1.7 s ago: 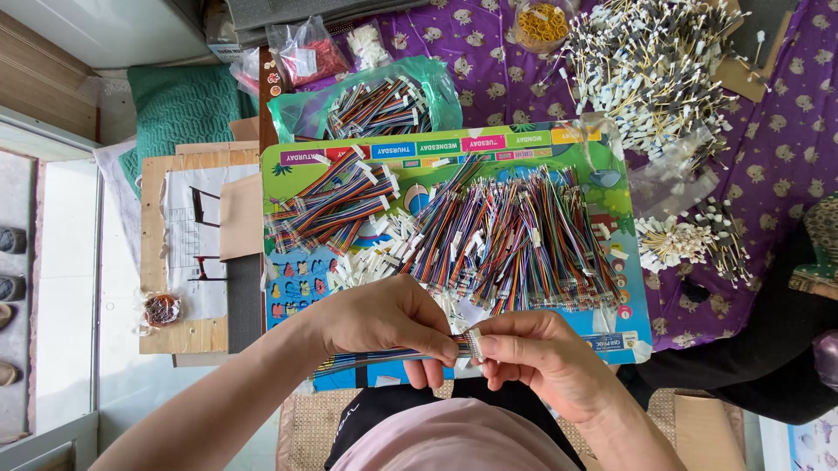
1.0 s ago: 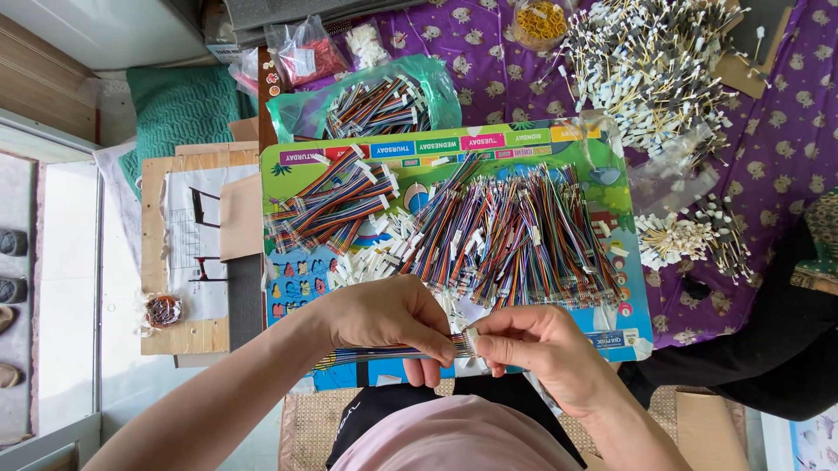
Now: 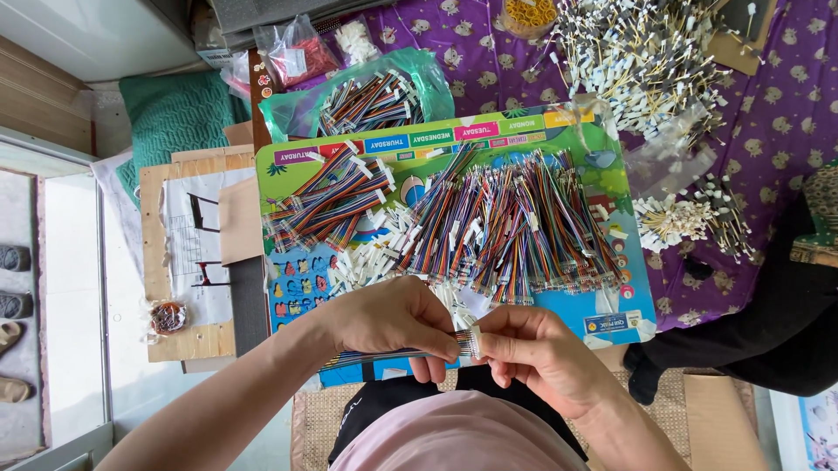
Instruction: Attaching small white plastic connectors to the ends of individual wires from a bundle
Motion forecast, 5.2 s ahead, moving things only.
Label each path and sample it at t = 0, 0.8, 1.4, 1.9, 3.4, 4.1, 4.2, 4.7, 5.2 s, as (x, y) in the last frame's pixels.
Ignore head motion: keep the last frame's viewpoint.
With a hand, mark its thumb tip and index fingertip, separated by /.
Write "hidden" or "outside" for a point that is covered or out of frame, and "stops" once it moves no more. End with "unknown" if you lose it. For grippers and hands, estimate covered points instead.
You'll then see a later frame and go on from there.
multicolored wire ribbon: (390, 353) (430, 343) (414, 323) (328, 191) hidden hidden hidden hidden hidden
multicolored wire ribbon: hidden hidden hidden hidden hidden (397, 196) (399, 206) (428, 207) (426, 244)
handful of white plastic connectors: hidden hidden hidden hidden (431, 297) (443, 279) (443, 276) (465, 296) (487, 294)
small white plastic connector: (475, 343) (447, 341) (435, 326) hidden hidden hidden hidden hidden hidden
left hand: (459, 354)/(451, 369) (429, 344)/(411, 373) (423, 327)/(399, 347) (352, 186)/(350, 188) (423, 205)/(408, 206) (358, 184)/(363, 185) (365, 213)/(372, 210) (430, 274)/(435, 260) (430, 232)/(445, 245)
right hand: (480, 343)/(479, 341) (446, 345)/(445, 348) (437, 330)/(435, 323) (486, 350)/(503, 320) (425, 309)/(415, 303) (444, 246)/(433, 249) (448, 243)/(432, 242) (433, 260)/(437, 272) (443, 307)/(467, 331)

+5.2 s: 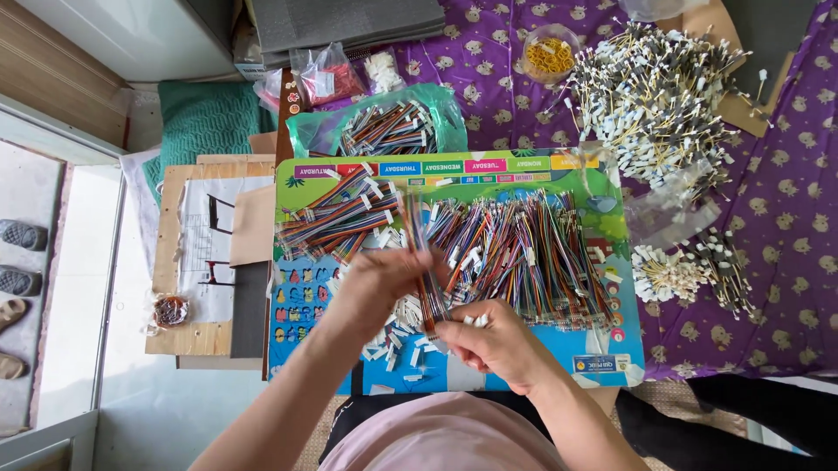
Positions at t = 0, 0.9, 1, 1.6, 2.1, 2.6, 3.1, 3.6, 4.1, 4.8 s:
multicolored wire ribbon: (424, 268) (428, 306) (425, 307) (432, 335) (427, 340) (425, 345) (424, 341) (409, 341) (393, 360) (383, 348)
handful of white plastic connectors: (477, 322) (489, 351) (482, 356) (530, 287) (521, 293) (513, 306) (516, 295) (492, 320) (506, 334) (521, 341)
left hand: (429, 257)/(441, 271) (444, 248)/(446, 265) (438, 243)/(445, 249) (470, 295)/(471, 309) (464, 308)/(466, 322) (464, 315)/(466, 329) (458, 307)/(465, 324) (451, 302)/(455, 318) (456, 334)/(458, 349) (449, 342)/(457, 349)
right hand: (435, 330)/(454, 354) (445, 365)/(442, 372) (434, 367)/(438, 378) (488, 280)/(472, 279) (478, 285)/(467, 291) (478, 287)/(466, 301) (467, 285)/(458, 292) (483, 281)/(446, 275) (466, 325)/(448, 315) (480, 330)/(465, 321)

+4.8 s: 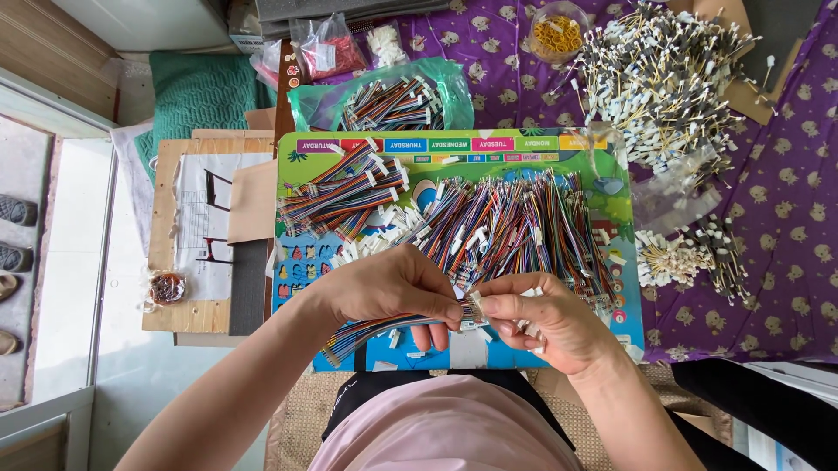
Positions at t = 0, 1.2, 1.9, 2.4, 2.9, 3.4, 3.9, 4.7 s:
multicolored wire ribbon: (393, 323) (390, 326) (389, 328) (398, 322) (392, 324) (401, 319) (401, 327) (463, 312)
handful of white plastic connectors: (529, 319) (525, 322) (523, 314) (520, 311) (512, 312) (523, 313) stops
left hand: (461, 318)/(467, 325) (458, 320)/(469, 326) (461, 320)/(466, 328) (454, 312)/(443, 339) (455, 312)/(440, 338) (459, 296)/(447, 316) (462, 299)/(451, 316) (459, 307)/(464, 322)
right hand: (488, 308)/(473, 299) (479, 311)/(467, 302) (480, 310)/(474, 304) (469, 313)/(466, 306) (464, 314)/(459, 310) (474, 313)/(471, 305) (478, 316)/(473, 311) (475, 310)/(473, 302)

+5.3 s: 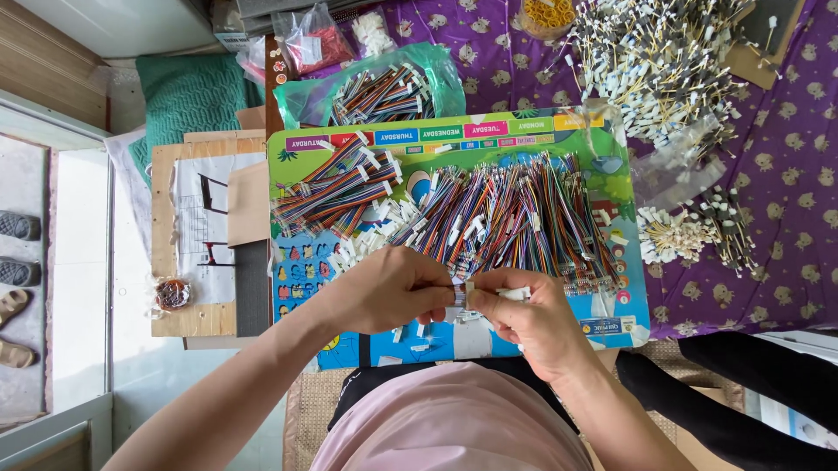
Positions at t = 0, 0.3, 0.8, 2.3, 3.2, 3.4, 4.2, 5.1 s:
multicolored wire ribbon: (453, 296) (450, 282) (446, 279) (331, 198) stops
multicolored wire ribbon: hidden hidden hidden (457, 261) (431, 258) (431, 257) (434, 317) (422, 321)
handful of white plastic connectors: (516, 294) (515, 291) (511, 287) (478, 299) hidden hidden (517, 299) (514, 307)
left hand: (453, 295)/(454, 312) (452, 284)/(453, 306) (449, 285)/(446, 300) (449, 274)/(460, 259) (424, 204)/(443, 229) (428, 201)/(445, 197) (476, 282)/(475, 294) (472, 284)/(472, 292)
right hand: (469, 297)/(467, 292) (474, 290)/(469, 284) (470, 282)/(467, 275) (458, 265)/(449, 279) (457, 324)/(489, 345) (461, 335)/(462, 352) (489, 241)/(491, 290) (486, 259)/(466, 260)

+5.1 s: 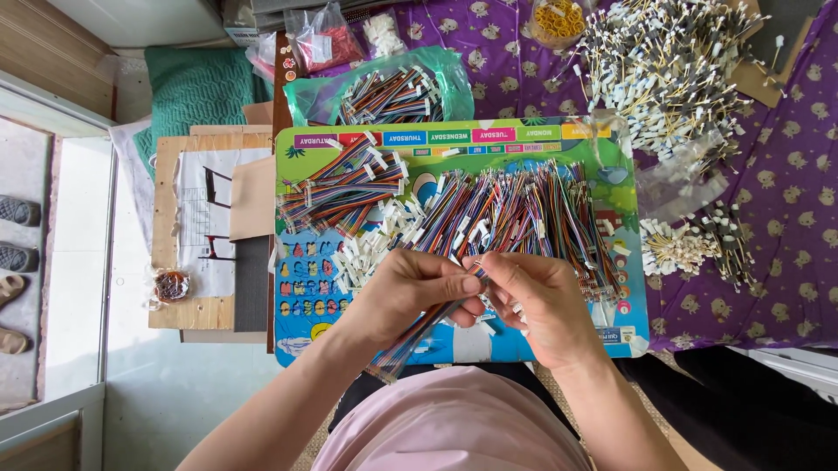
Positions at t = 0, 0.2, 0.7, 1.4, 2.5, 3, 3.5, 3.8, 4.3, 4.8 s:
multicolored wire ribbon: (427, 322) (425, 316) (421, 327) (430, 323) (405, 332) (403, 332) (394, 329) (462, 314) (457, 296) (403, 251)
handful of white plastic connectors: (519, 311) (518, 306) (518, 329) (526, 329) (542, 339) (538, 343) (528, 335) (522, 315) (521, 306) (516, 310)
small white plastic connector: hidden hidden hidden (491, 287) (491, 318) (490, 323) (483, 313) (481, 312) (483, 298) hidden
left hand: (479, 287)/(478, 295) (475, 280)/(475, 290) (475, 305)/(478, 310) (480, 298)/(482, 312) (476, 336)/(481, 331) (475, 340)/(482, 334) (472, 327)/(474, 326) (463, 318)/(455, 336) (465, 305)/(450, 328) (429, 256)/(424, 263)
right hand: (492, 263)/(472, 263) (523, 246)/(464, 250) (487, 294)/(470, 278) (499, 288)/(484, 272) (499, 318)/(484, 312) (494, 322)/(483, 318) (485, 316)/(481, 311) (478, 319)/(480, 314) (485, 303)/(481, 296) (479, 287)/(472, 288)

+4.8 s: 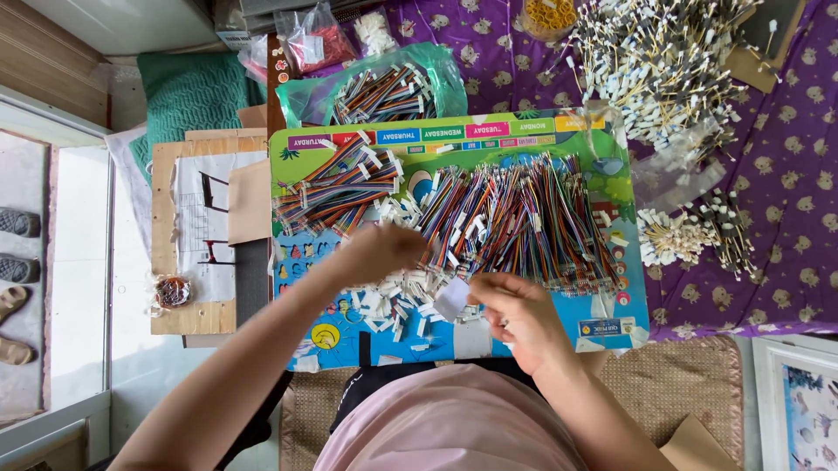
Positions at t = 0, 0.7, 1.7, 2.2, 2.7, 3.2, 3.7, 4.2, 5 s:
multicolored wire ribbon: hidden hidden (447, 260) (448, 318) (447, 322) (437, 315) (432, 336) (427, 324) (406, 326)
handful of white plastic connectors: (513, 303) (509, 308) hidden hidden (529, 316) (521, 303) (512, 308) (519, 322) (538, 332)
small white plastic connector: hidden hidden hidden hidden hidden hidden hidden (483, 293) (489, 310)
left hand: (425, 253)/(421, 260) (426, 250)/(416, 251) (456, 254)/(469, 263) (498, 284)/(494, 298) (489, 293)/(490, 301) (477, 281)/(480, 292) (480, 318)/(486, 327) (474, 306)/(479, 315) (473, 330)/(474, 334)
right hand: (475, 282)/(469, 284) (487, 266)/(472, 273) (458, 332)/(479, 355) (492, 259)/(481, 271) (500, 265)/(494, 297) (513, 252)/(482, 249) (504, 279)/(486, 259) (493, 298)/(475, 285) (500, 314)/(483, 302)

